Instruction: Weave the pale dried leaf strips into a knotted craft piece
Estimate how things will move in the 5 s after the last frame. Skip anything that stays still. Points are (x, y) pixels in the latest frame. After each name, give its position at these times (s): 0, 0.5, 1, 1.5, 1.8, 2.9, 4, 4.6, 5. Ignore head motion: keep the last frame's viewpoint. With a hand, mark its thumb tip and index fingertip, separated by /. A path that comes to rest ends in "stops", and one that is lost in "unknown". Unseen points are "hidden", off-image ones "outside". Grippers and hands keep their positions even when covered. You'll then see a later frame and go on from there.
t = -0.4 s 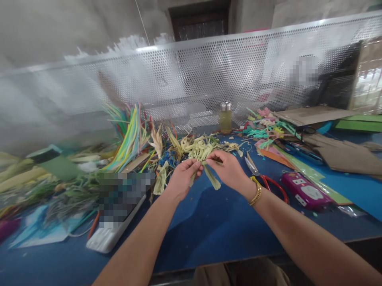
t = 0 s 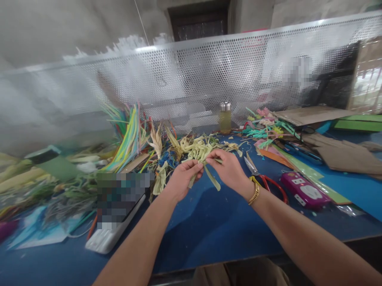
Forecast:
right hand: (209, 160)/(208, 161) (210, 158)/(208, 158) (210, 160)/(208, 161) (210, 160)/(208, 160) (210, 161)/(208, 160) (203, 169)/(198, 174) (206, 160)/(210, 163) (204, 162)/(209, 166) (205, 166)/(205, 165)

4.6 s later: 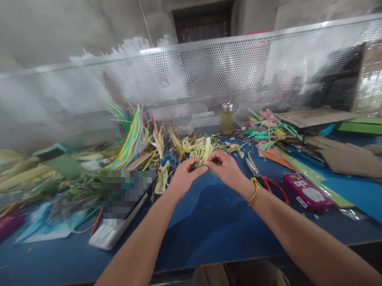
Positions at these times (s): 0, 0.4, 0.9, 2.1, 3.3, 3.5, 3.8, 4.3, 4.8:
left hand: (206, 168)/(205, 165) (205, 165)/(203, 166) (197, 161)/(194, 158) (206, 170)/(201, 169) (205, 166)/(202, 168) (205, 166)/(203, 168) (204, 168)/(203, 168) (203, 169)/(203, 166) (204, 165)/(201, 168)
right hand: (206, 162)/(210, 166) (206, 166)/(207, 166) (209, 169)/(199, 170) (211, 157)/(207, 161) (209, 167)/(207, 167) (209, 168)/(210, 170) (209, 167)/(209, 170) (207, 166)/(209, 168) (206, 163)/(208, 159)

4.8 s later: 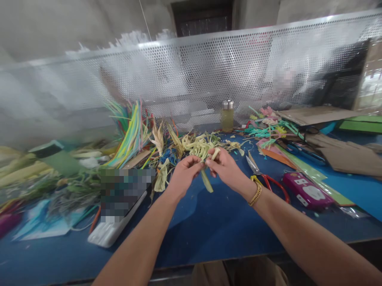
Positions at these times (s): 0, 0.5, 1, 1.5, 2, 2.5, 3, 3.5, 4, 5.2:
pale dried leaf strip knot: (204, 165) (202, 165) (202, 163) (203, 163) (205, 165) (207, 166) (208, 166) (205, 168) (211, 173) (203, 165)
left hand: (205, 163)/(202, 166) (203, 162)/(201, 167) (202, 160)/(201, 165) (202, 162)/(202, 163) (204, 165)/(204, 165) (206, 167)/(206, 164) (206, 167)/(207, 165) (203, 165)/(203, 164) (209, 171)/(210, 171) (207, 163)/(206, 168)
right hand: (207, 161)/(209, 157) (205, 161)/(202, 156) (207, 163)/(205, 165) (208, 164)/(204, 165) (208, 168)/(208, 167) (209, 167)/(211, 167) (210, 168)/(211, 167) (207, 164)/(205, 162) (211, 155)/(213, 157) (207, 158)/(207, 161)

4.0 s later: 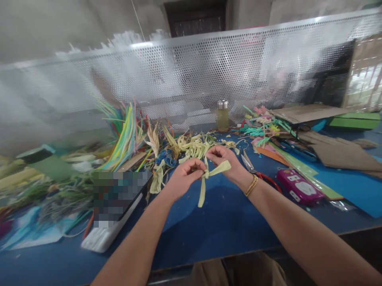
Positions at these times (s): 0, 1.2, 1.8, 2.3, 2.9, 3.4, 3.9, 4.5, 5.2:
pale dried leaf strip knot: (207, 173) (198, 166) (201, 165) (204, 175) (206, 173) (205, 163) (207, 163) (207, 164) (211, 159)
left hand: (204, 171)/(205, 170) (202, 163)/(201, 168) (200, 160)/(205, 166) (209, 171)/(208, 179) (210, 172)/(209, 179) (203, 168)/(197, 167) (200, 166)/(200, 167) (200, 164)/(197, 165) (192, 158)/(189, 154)
right hand: (206, 155)/(208, 157) (201, 158)/(202, 161) (210, 148)/(212, 153) (202, 163)/(205, 165) (204, 156)/(205, 161) (204, 166)/(201, 160) (203, 168)/(202, 164) (202, 168)/(203, 163) (204, 164)/(205, 159)

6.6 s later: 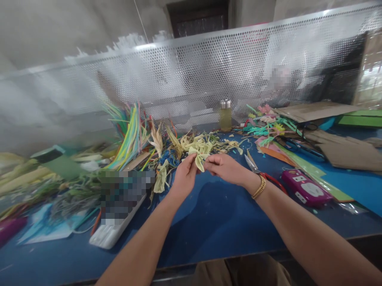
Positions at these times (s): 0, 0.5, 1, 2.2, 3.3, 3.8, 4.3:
pale dried leaf strip knot: (199, 159) (196, 160) (199, 159) (209, 166) (196, 160) (196, 160) (193, 159)
left hand: (199, 163)/(202, 163) (198, 164)/(198, 167) (198, 163)/(199, 168) (212, 170)/(214, 174) (199, 162)/(203, 161) (201, 164)/(203, 157) (195, 160)/(194, 157)
right hand: (204, 166)/(208, 174) (204, 165)/(207, 175) (206, 166)/(210, 177) (206, 156)/(211, 162) (203, 165)/(208, 178) (205, 166)/(205, 173) (200, 173)/(200, 178)

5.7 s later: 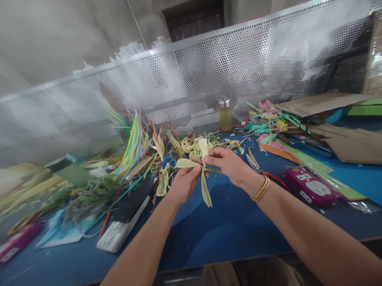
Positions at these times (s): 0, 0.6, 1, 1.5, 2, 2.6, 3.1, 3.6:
pale dried leaf strip knot: (203, 167) (204, 170) (208, 171) (206, 176) (201, 180) (205, 177) (202, 165) (202, 163)
left hand: (202, 167)/(203, 166) (208, 173)/(204, 175) (210, 173)/(207, 173) (213, 177)/(212, 173) (209, 178)/(208, 176) (214, 178)/(205, 185) (203, 165)/(202, 162) (204, 167)/(200, 160)
right hand: (203, 160)/(207, 162) (202, 159)/(208, 167) (204, 156)/(211, 165) (200, 170)/(203, 160) (199, 181)/(200, 181) (203, 168)/(205, 170) (210, 153)/(212, 152) (207, 167)/(209, 171)

